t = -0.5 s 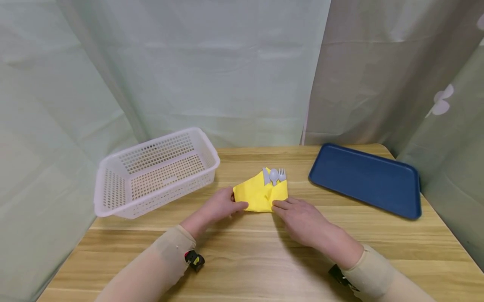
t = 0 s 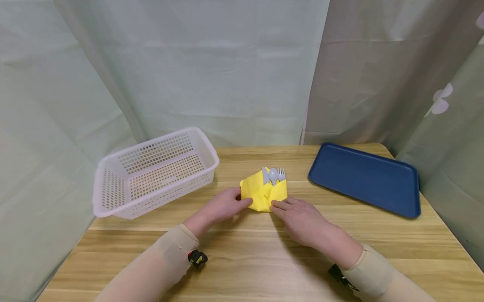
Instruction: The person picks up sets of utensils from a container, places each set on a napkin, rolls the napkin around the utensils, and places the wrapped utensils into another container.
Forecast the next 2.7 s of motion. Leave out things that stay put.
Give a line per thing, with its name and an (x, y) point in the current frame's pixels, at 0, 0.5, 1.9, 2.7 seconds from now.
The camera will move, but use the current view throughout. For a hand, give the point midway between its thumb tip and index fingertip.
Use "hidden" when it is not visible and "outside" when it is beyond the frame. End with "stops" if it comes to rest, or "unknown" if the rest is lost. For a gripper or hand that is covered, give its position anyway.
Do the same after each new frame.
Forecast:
left hand: (243, 202) (250, 196) (258, 196) (260, 196)
right hand: (270, 216) (270, 215) (270, 216) (281, 217)

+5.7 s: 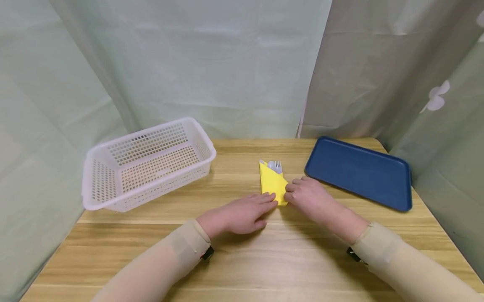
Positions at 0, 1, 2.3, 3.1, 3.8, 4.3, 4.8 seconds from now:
left hand: (264, 213) (264, 212) (260, 207) (257, 193) (258, 192) stops
right hand: (282, 201) (279, 213) stops

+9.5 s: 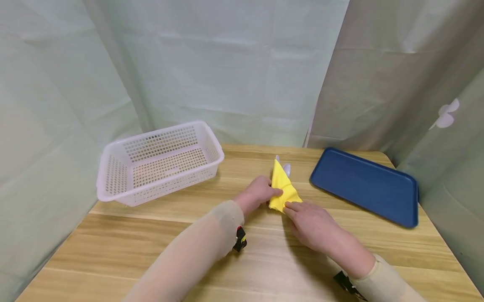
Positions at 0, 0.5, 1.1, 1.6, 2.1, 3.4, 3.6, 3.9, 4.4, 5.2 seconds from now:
yellow napkin with plastic cutlery: (283, 185) (279, 182) (272, 172) (269, 170) (267, 170) (264, 169) (263, 169) (262, 169) (256, 163) (258, 164)
left hand: (272, 195) (270, 190) (266, 179) (261, 175) (260, 174) (259, 173) (259, 172) (258, 172) (252, 165) (256, 167)
right hand: (280, 217) (276, 212) (271, 191) (274, 179) (272, 183) (275, 176) (274, 175) (276, 173) (270, 173) (266, 174)

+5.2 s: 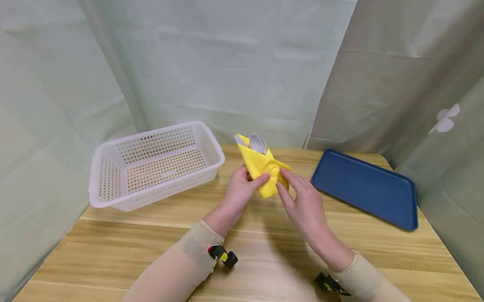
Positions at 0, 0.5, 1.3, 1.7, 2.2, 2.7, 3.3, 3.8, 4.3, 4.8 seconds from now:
right hand: (271, 178) (274, 174) (280, 171) (275, 179) (281, 177) (282, 174) (273, 178) (270, 180) stops

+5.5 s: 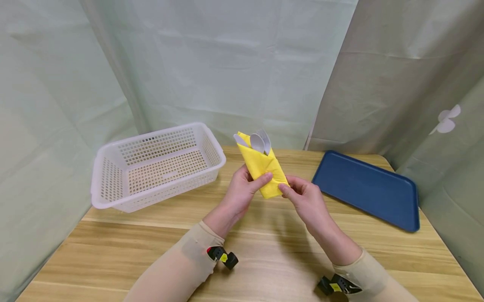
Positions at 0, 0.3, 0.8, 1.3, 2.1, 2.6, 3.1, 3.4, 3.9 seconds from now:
yellow napkin with plastic cutlery: (262, 165) (263, 165) (262, 165) (262, 165) (260, 166) (251, 163) (241, 160) (232, 158) (217, 155)
left hand: (262, 168) (262, 168) (262, 168) (262, 168) (259, 172) (250, 169) (239, 167) (230, 165) (214, 160)
right hand: (271, 183) (271, 183) (270, 184) (269, 185) (264, 191) (264, 189) (257, 187) (250, 184) (233, 176)

